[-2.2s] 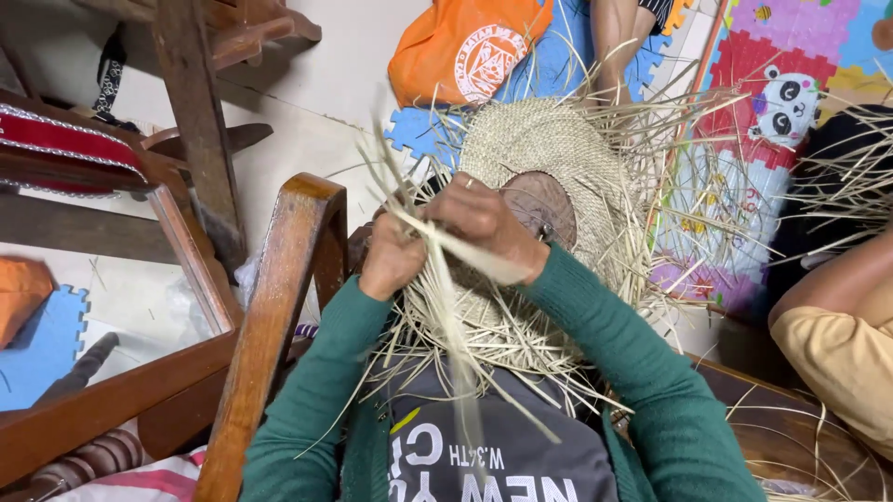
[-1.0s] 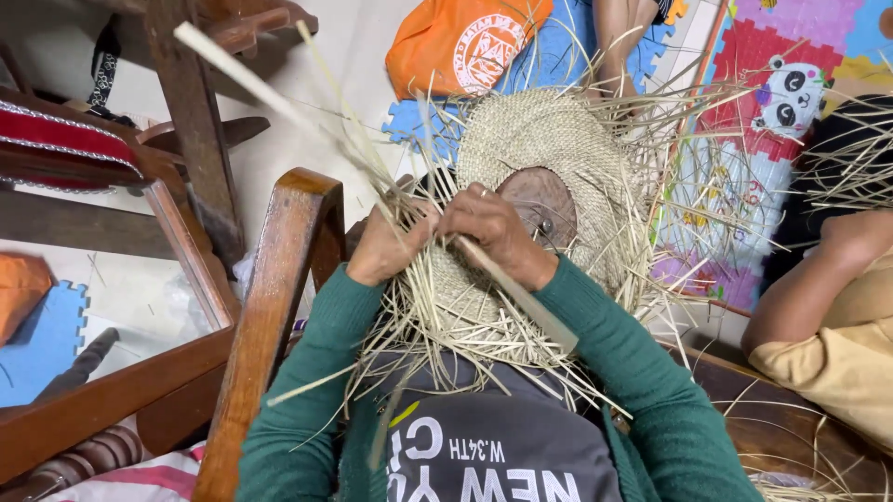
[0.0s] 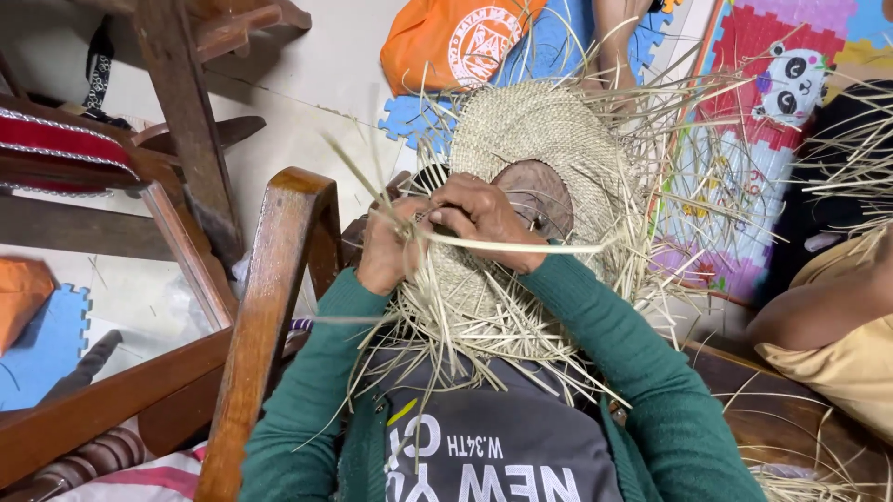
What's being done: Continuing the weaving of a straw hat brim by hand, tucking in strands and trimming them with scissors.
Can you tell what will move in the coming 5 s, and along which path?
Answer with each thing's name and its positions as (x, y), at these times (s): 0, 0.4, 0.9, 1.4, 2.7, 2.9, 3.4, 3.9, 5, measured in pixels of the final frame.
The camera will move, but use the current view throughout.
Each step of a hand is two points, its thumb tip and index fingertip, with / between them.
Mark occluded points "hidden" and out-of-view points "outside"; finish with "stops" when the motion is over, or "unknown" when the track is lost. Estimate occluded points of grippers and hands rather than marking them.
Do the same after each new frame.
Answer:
left hand: (433, 221)/(439, 209) (433, 218)/(428, 217) (357, 177)/(364, 193) (427, 267)/(396, 263) (386, 273)/(398, 279) (372, 270)/(383, 277) (259, 262)/(288, 262) (403, 241)/(389, 230) (421, 216)/(425, 224)
right hand: (433, 214)/(432, 216) (447, 232)/(431, 241) (424, 319)/(404, 320) (431, 276)/(437, 273) (447, 241)/(450, 235) (430, 238)/(429, 236) (423, 229)/(425, 228) (421, 229)/(421, 230) (467, 247)/(447, 196)

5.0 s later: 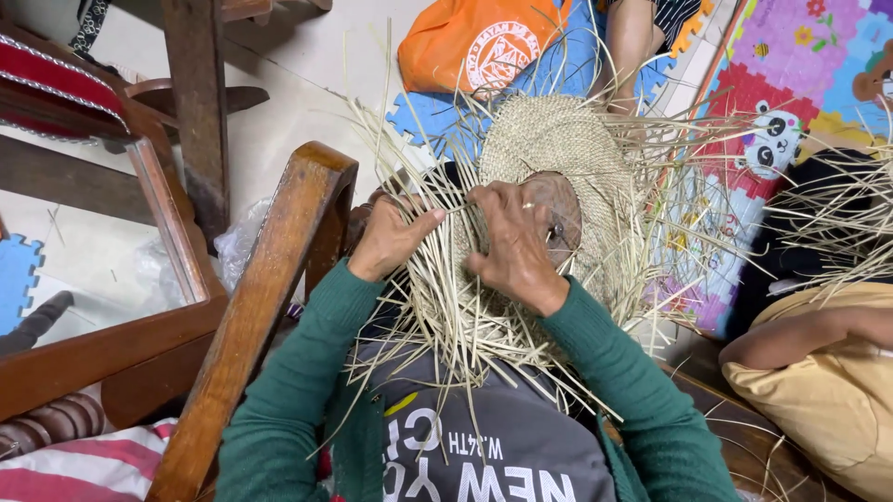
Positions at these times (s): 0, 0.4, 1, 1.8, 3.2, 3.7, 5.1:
left hand: (438, 214)/(438, 222) (438, 212)/(440, 218) (433, 217)/(432, 218) (437, 220)/(436, 218) (442, 209)/(429, 234) (446, 210)/(445, 219) (432, 253)/(419, 256)
right hand: (475, 251)/(465, 199) (452, 229)/(458, 184) (449, 212)/(441, 209) (451, 209)/(446, 204) (479, 201)/(467, 215) (461, 195)/(458, 195) (494, 399)/(484, 389)

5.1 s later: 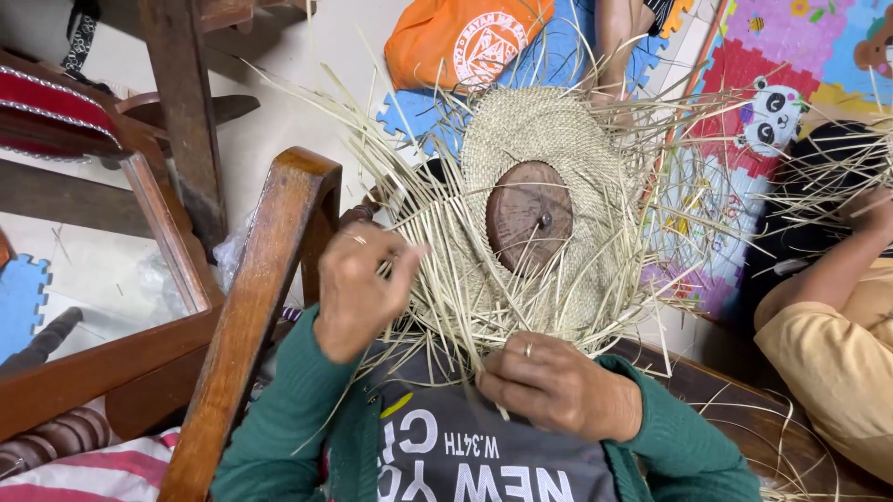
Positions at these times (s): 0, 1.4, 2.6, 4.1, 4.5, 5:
left hand: (421, 248)/(409, 252) (361, 242)/(379, 242) (395, 229)/(401, 238) (400, 229)/(406, 230) (407, 225)/(411, 240) (409, 211)/(414, 225)
right hand: (487, 390)/(477, 381) (487, 291)/(481, 293) (437, 223)/(414, 220) (397, 210)/(405, 200) (418, 220)/(414, 219) (414, 237)/(417, 227)

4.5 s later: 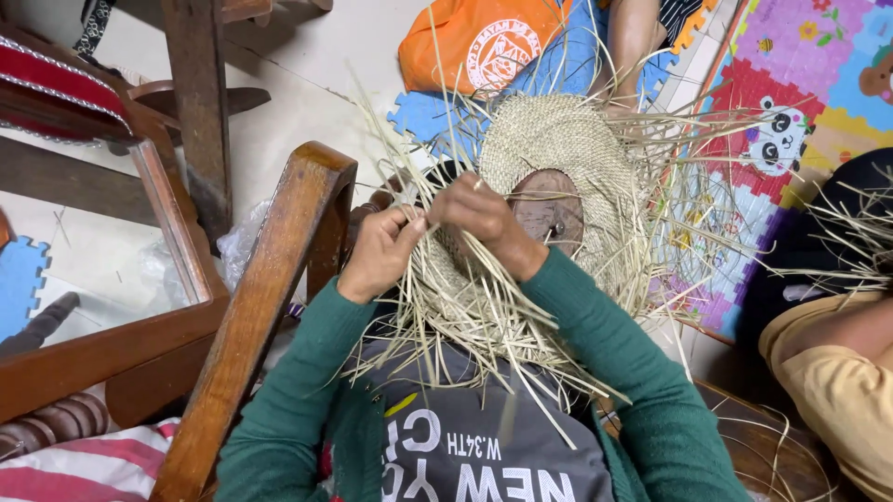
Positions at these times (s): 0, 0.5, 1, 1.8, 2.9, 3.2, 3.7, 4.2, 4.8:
left hand: (420, 225)/(422, 240) (422, 211)/(427, 225) (421, 215)/(421, 228) (429, 213)/(439, 202) (430, 222)/(423, 230) (434, 221)/(437, 221) (435, 221)/(433, 232) (437, 216)/(434, 215) (436, 227)/(440, 228)
right hand: (432, 220)/(428, 219) (429, 238)/(430, 228) (428, 230)/(429, 219) (448, 235)/(444, 226) (442, 217)/(442, 216) (443, 221)/(441, 219) (458, 201)/(442, 209) (448, 214)/(437, 200) (436, 205)/(437, 207)

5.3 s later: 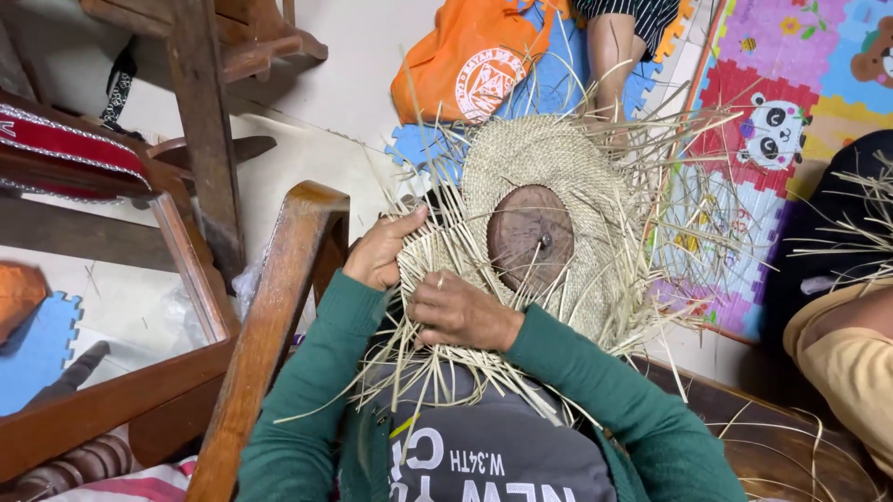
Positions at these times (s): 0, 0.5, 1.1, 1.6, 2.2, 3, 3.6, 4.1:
partly woven straw hat on a wooden form: (526, 240) (530, 238) (530, 239) (526, 238) (530, 238) (530, 225) (524, 223) (530, 218)
left hand: (419, 215)/(424, 229) (438, 285)/(431, 274) (440, 324)/(440, 333) (433, 314)/(434, 319) (411, 245)/(398, 229) (453, 227)/(432, 201) (450, 225)/(407, 216) (434, 243)/(401, 239)
right hand: (409, 341)/(412, 314) (435, 293)/(433, 292) (544, 238)/(537, 247) (542, 254)/(535, 227) (747, 332)/(743, 323) (616, 483)/(605, 469) (624, 491)/(617, 490) (638, 402)/(639, 423)

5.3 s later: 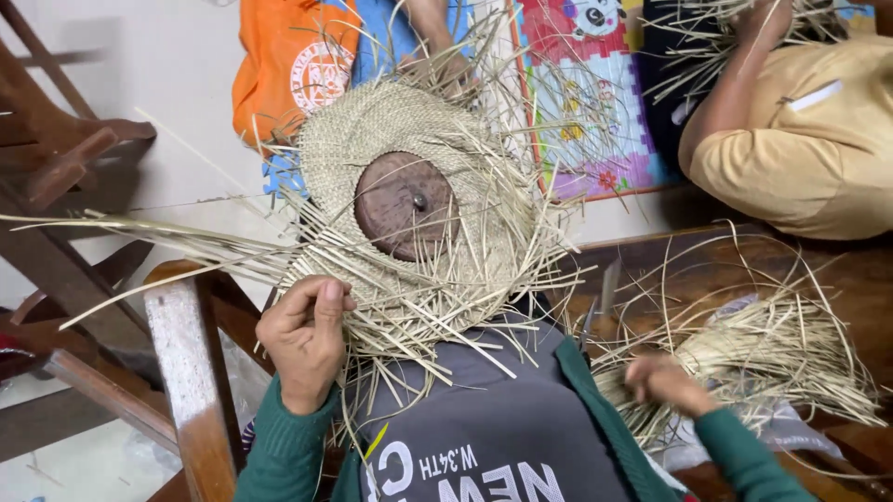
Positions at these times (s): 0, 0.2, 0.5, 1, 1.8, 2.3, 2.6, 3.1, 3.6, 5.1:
partly woven straw hat on a wooden form: (405, 212) (409, 220) (413, 226) (409, 222) (404, 225) (404, 225) (404, 225) (404, 225) (404, 225) (397, 238)
single long straw strand: hidden hidden hidden hidden (441, 279) (421, 232) (404, 208) (400, 203) (334, 294) (254, 327)
left hand: (338, 284)/(347, 286) (366, 292)/(371, 291) (350, 305)/(354, 305) (308, 311)/(313, 309) (424, 291)/(456, 252) (302, 321)/(316, 311) (170, 347)/(179, 331) (57, 388)/(61, 375) (284, 331)/(287, 319) (183, 374)/(173, 367)
right hand: (647, 392)/(629, 392) (618, 429)/(607, 426) (647, 412)/(642, 417) (645, 391)/(648, 400) (455, 282)/(439, 285) (528, 165)/(530, 172) (606, 91)/(612, 100) (679, 59)/(677, 67) (376, 241)/(358, 242) (321, 281)/(319, 285)

